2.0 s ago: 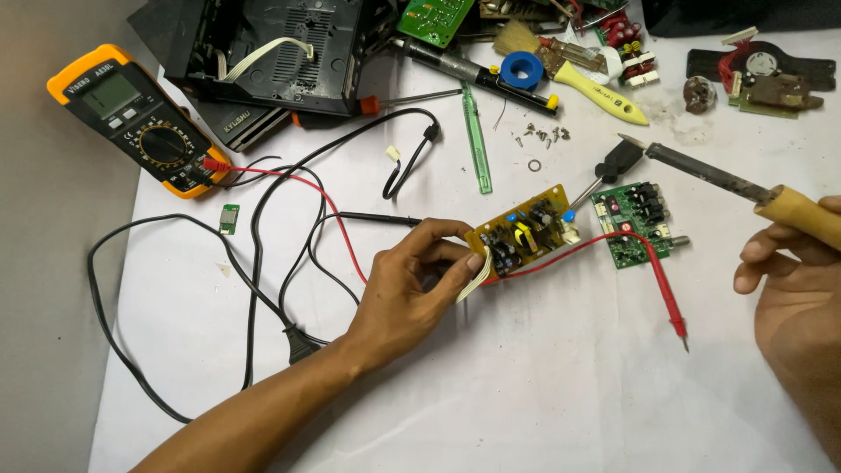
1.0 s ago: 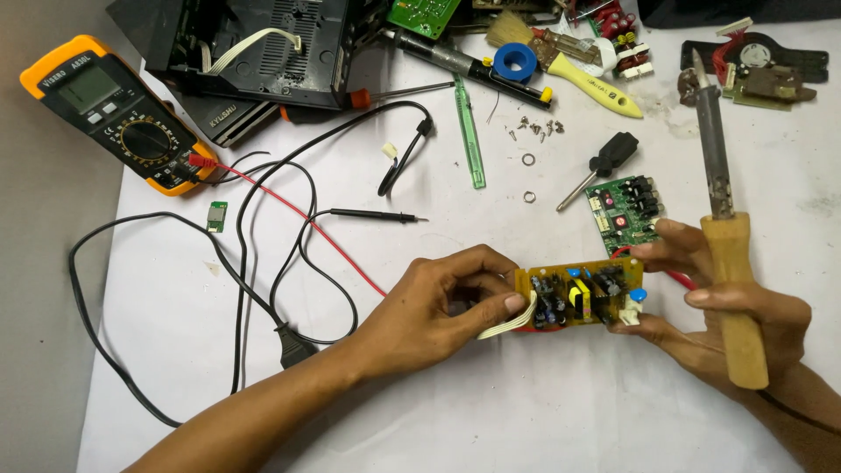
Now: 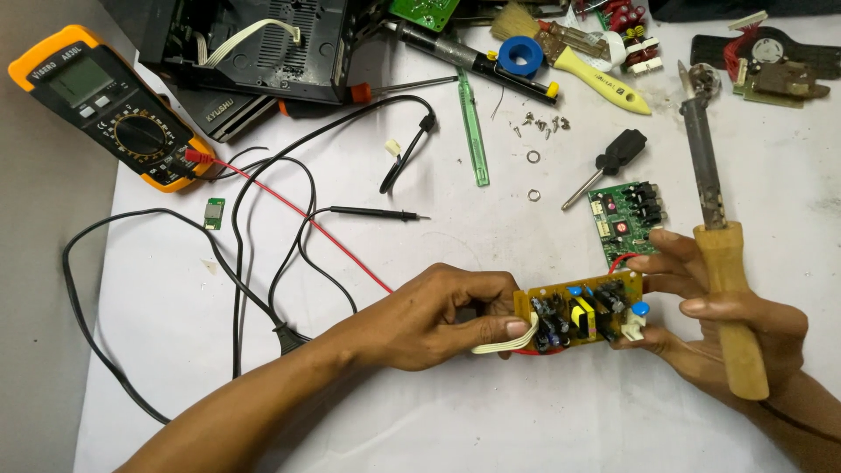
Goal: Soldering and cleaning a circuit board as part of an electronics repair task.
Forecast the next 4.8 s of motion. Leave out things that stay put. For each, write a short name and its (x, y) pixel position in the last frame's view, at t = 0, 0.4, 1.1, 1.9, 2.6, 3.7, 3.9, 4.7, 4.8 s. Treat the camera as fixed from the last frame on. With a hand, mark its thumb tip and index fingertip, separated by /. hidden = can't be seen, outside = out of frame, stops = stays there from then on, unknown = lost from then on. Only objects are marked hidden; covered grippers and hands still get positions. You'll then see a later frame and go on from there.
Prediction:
wooden-handled soldering iron: (719, 236) (742, 233) (727, 241) (714, 245) (730, 238) (723, 238) (719, 237) (725, 252) (726, 254)
yellow and green circuit board with white ribbon cable: (580, 313) (584, 301) (578, 306) (572, 311) (574, 297) (602, 317) (596, 312) (584, 309) (584, 310)
left hand: (522, 328)/(494, 339) (517, 293)/(514, 301) (512, 304)/(509, 308) (515, 309)/(500, 316) (516, 297)/(514, 311) (539, 340)/(536, 328) (538, 323)/(529, 329) (519, 306)/(508, 315) (516, 309)/(510, 310)
right hand: (666, 324)/(662, 261) (652, 335)/(675, 251) (645, 342)/(672, 295) (638, 353)/(663, 301) (680, 337)/(701, 294) (659, 387)/(707, 321) (641, 366)/(714, 323) (655, 378)/(697, 341) (636, 385)/(702, 334)

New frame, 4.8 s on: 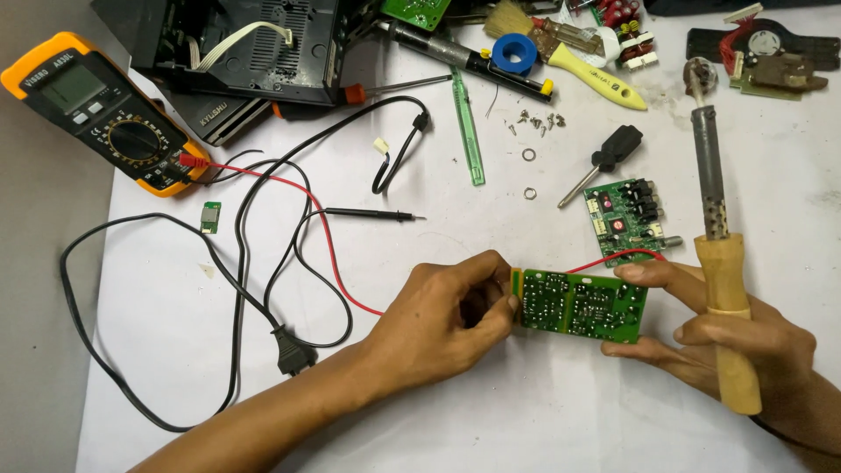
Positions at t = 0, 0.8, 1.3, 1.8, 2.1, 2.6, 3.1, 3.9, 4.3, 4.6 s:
wooden-handled soldering iron: (720, 247) (697, 257) (689, 260) (687, 265) (681, 266) (702, 244) (704, 235) (715, 241) stops
left hand: (509, 306)/(503, 308) (500, 317)/(491, 307) (500, 317)/(488, 307) (505, 312)/(489, 306) (504, 314)/(489, 307) (516, 298)/(510, 295) (516, 300)/(519, 293) stops
right hand: (632, 380)/(697, 328) (658, 355)/(681, 355) (614, 359)/(677, 342) (645, 353)/(649, 306) (619, 349)/(678, 343) (629, 369)/(680, 329) (624, 349)/(695, 324) (626, 364)/(702, 332) stops

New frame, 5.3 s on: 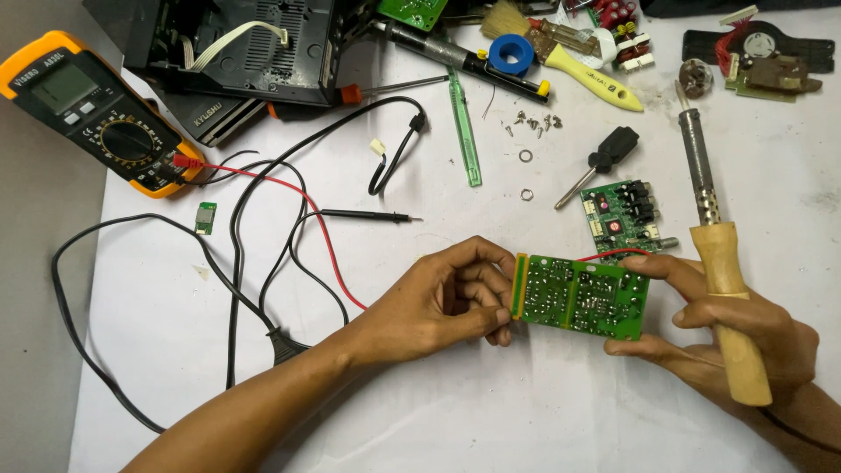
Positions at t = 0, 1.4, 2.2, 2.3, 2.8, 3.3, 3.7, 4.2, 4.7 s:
wooden-handled soldering iron: (714, 236) (713, 248) (717, 231) (733, 218) (757, 193) (709, 224) (751, 214) (718, 242) (713, 242)
yellow and green circuit board with white ribbon cable: (580, 297) (579, 302) (583, 293) (596, 282) (626, 258) (597, 308) (614, 296) (585, 313) (580, 310)
red multimeter probe lead: (359, 304) (359, 304) (359, 304) (359, 304) (348, 308) (333, 303) (365, 314) stops
left hand: (505, 316)/(520, 281) (518, 296)/(513, 294) (497, 283)/(510, 266) (487, 273)/(500, 259) (474, 270)/(496, 257) (418, 234)/(453, 230) (447, 245)/(459, 214) (547, 355)/(529, 273) (536, 356)/(527, 274)
right hand: (623, 353)/(694, 319) (621, 366)/(684, 332) (628, 348)/(705, 321) (638, 338)/(715, 319) (677, 306)/(749, 267) (655, 358)/(718, 302) (689, 351)/(744, 302) (638, 366)/(717, 327) (635, 362)/(704, 331)

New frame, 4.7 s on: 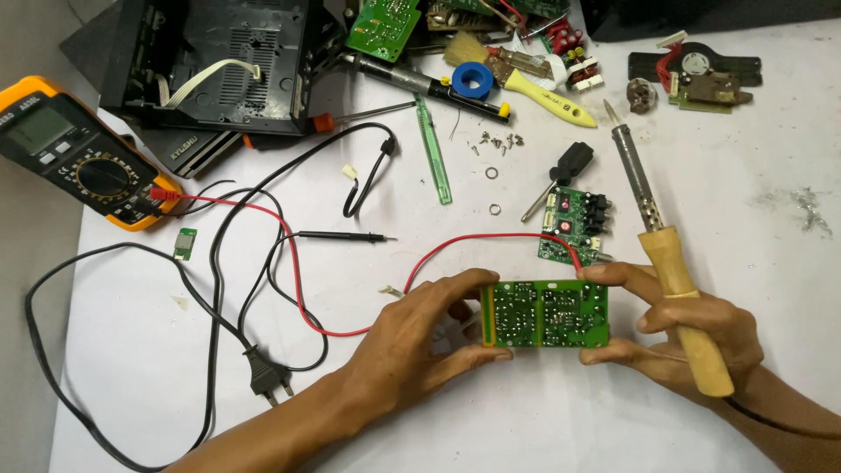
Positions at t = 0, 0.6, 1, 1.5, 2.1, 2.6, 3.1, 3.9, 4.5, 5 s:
wooden-handled soldering iron: (661, 243) (659, 237) (643, 257) (680, 274) (660, 214) (662, 249) (654, 265) (662, 241) (669, 216) (667, 244)
yellow and green circuit board with white ribbon cable: (545, 314) (529, 299) (513, 288) (507, 286) (502, 282) (505, 282) (507, 282) (500, 276) (494, 266) (492, 265)
left hand: (505, 361)/(492, 283) (498, 346)/(485, 276) (488, 328)/(471, 266) (480, 323)/(460, 259) (472, 320)/(452, 253) (472, 317)/(441, 281) (474, 320)/(432, 294) (468, 311)/(433, 291) (459, 299)/(428, 283) (460, 301)/(432, 281)
right hand: (601, 361)/(660, 327) (604, 349)/(641, 308) (660, 358)/(632, 305) (760, 312)/(708, 302) (749, 199)/(698, 209) (719, 239)/(708, 239) (704, 257)/(701, 255) (723, 233)/(710, 225) (756, 209)/(709, 208) (728, 228)/(714, 237)

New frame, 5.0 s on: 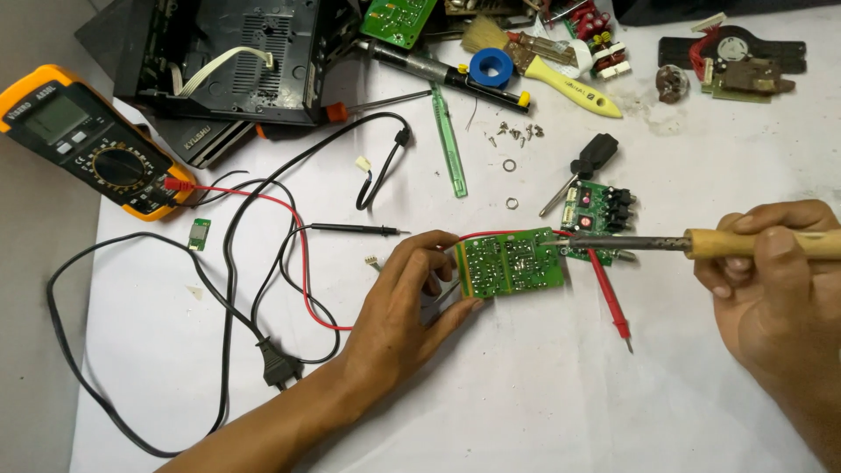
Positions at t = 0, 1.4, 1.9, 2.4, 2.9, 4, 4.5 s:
wooden-handled soldering iron: (696, 244) (682, 300) (696, 290) (689, 262) (700, 273) (701, 262) (698, 263)
left hand: (475, 299)/(447, 278) (477, 299)/(456, 264) (477, 301)/(455, 263) (480, 303)/(453, 273) stops
right hand: (766, 229)/(749, 238) (743, 288)/(744, 288) (759, 282)/(759, 284) (741, 285)/(733, 259) (748, 265)/(763, 267) (751, 250)/(775, 253) (748, 250)/(775, 255)

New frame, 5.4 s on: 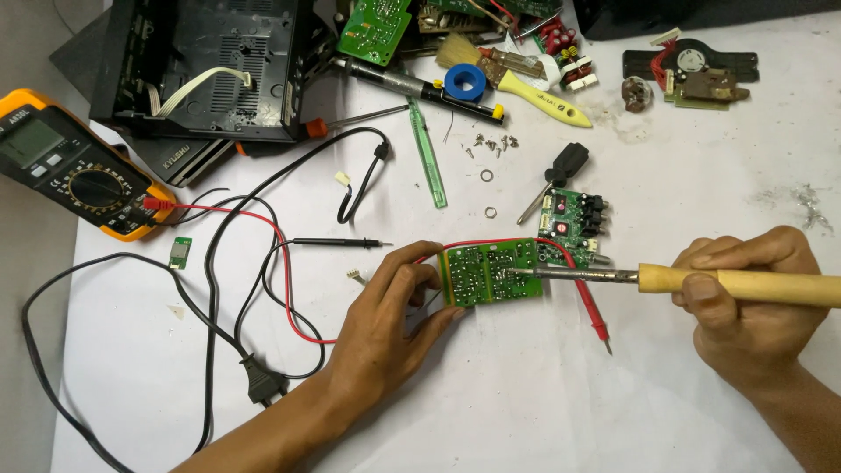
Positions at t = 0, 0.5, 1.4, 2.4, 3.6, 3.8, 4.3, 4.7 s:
wooden-handled soldering iron: (656, 279) (676, 269) (673, 279) (660, 290) (658, 288) (662, 286) (651, 291) (643, 295)
left hand: (456, 306)/(437, 265) (458, 307)/(440, 270) (457, 307)/(443, 277) stops
right hand: (695, 273)/(717, 265) (726, 253)/(746, 255) (718, 255)/(742, 260) (701, 271)/(728, 272) (701, 270)/(722, 268) (705, 269)/(726, 267) (689, 274)/(714, 272) (679, 283)/(705, 277)

